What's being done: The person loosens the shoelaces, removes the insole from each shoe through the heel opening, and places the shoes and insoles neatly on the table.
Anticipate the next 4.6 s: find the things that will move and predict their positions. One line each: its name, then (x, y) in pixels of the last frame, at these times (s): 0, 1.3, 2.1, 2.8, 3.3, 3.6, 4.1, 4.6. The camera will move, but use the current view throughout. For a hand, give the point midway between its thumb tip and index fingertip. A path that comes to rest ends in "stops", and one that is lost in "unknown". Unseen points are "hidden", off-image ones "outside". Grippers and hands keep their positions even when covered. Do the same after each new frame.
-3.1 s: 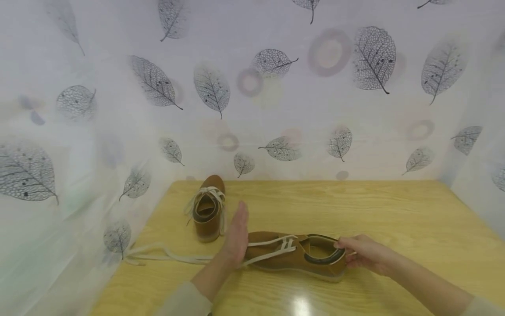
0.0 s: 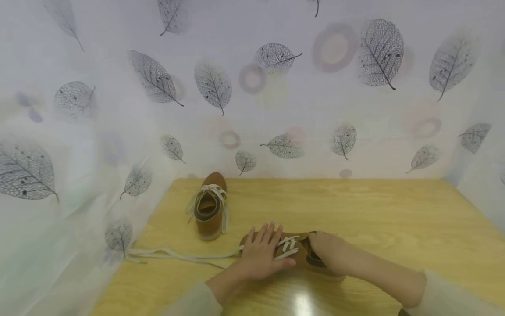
tan insole: hidden (335, 243) (343, 246) (339, 247) (343, 247) (344, 247) (348, 246) (356, 244)

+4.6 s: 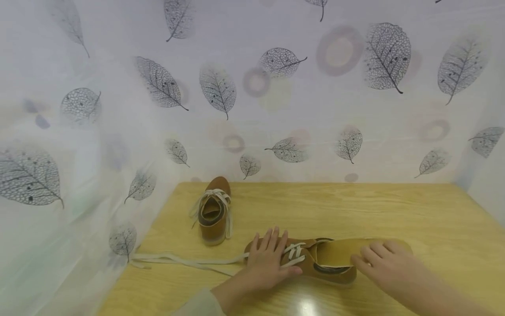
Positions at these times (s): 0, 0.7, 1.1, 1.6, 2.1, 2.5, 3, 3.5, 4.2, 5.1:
tan insole: (363, 251) (368, 247) (371, 246) (377, 244) (386, 246) (414, 254) (439, 257) (432, 256) (427, 253) (419, 252)
right hand: (360, 261) (349, 264) (356, 263) (347, 265) (363, 263) (389, 278) (423, 292) (413, 271) (412, 261) (382, 248)

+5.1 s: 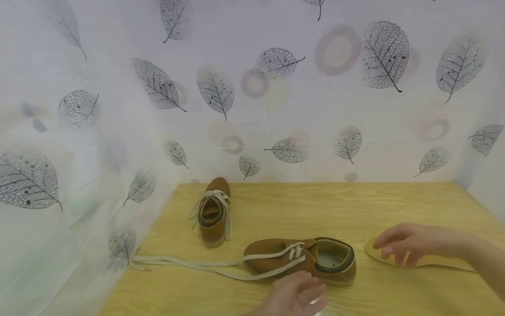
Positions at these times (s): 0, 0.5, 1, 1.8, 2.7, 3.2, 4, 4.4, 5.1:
brown leather shoe: (300, 260) (301, 260) (301, 255) (308, 234) (326, 216) (340, 209) (356, 210) stops
left hand: (313, 274) (330, 273) (332, 262) (322, 240) (325, 223) (336, 214) (353, 212) (349, 215) (315, 208)
right hand: (382, 248) (341, 237) (332, 240) (337, 230) (348, 220) (361, 213) (377, 216) (378, 208) (357, 199)

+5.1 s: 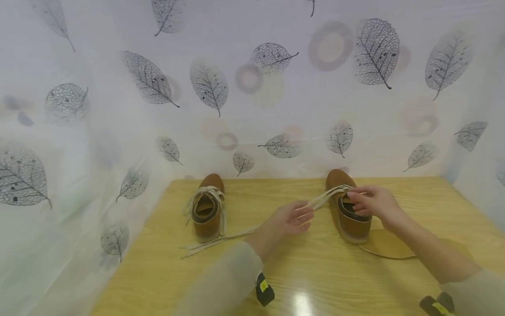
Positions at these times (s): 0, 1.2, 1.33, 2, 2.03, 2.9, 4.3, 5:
brown leather shoe with tied laces: (208, 208) (208, 208) (208, 208) (208, 208) (208, 208) (219, 210) (236, 223) (242, 229)
left hand: (308, 203) (230, 191) (220, 189) (196, 203) (196, 204) (209, 213) (228, 228) (235, 234)
right hand: (349, 194) (289, 185) (282, 186) (242, 202) (240, 204) (227, 216) (246, 235) (259, 243)

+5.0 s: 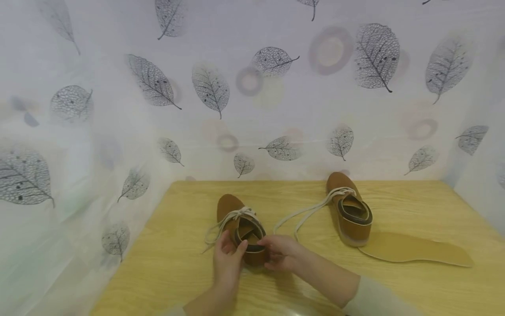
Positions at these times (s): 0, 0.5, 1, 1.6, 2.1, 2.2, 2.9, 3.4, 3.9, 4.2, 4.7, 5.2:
brown leather shoe with tied laces: (242, 230) (249, 234) (251, 243) (260, 257) (271, 263) (271, 263) (282, 265) (300, 265) (304, 264) (304, 265) hidden hidden
left hand: (235, 236) (239, 227) (242, 236) (246, 247) (258, 257) (259, 258) (269, 262) (274, 260) stops
right hand: (258, 244) (263, 250) (270, 252) (283, 264) (307, 258) (309, 257) (325, 251) (340, 254) (339, 249) (325, 238) (292, 240) (281, 229)

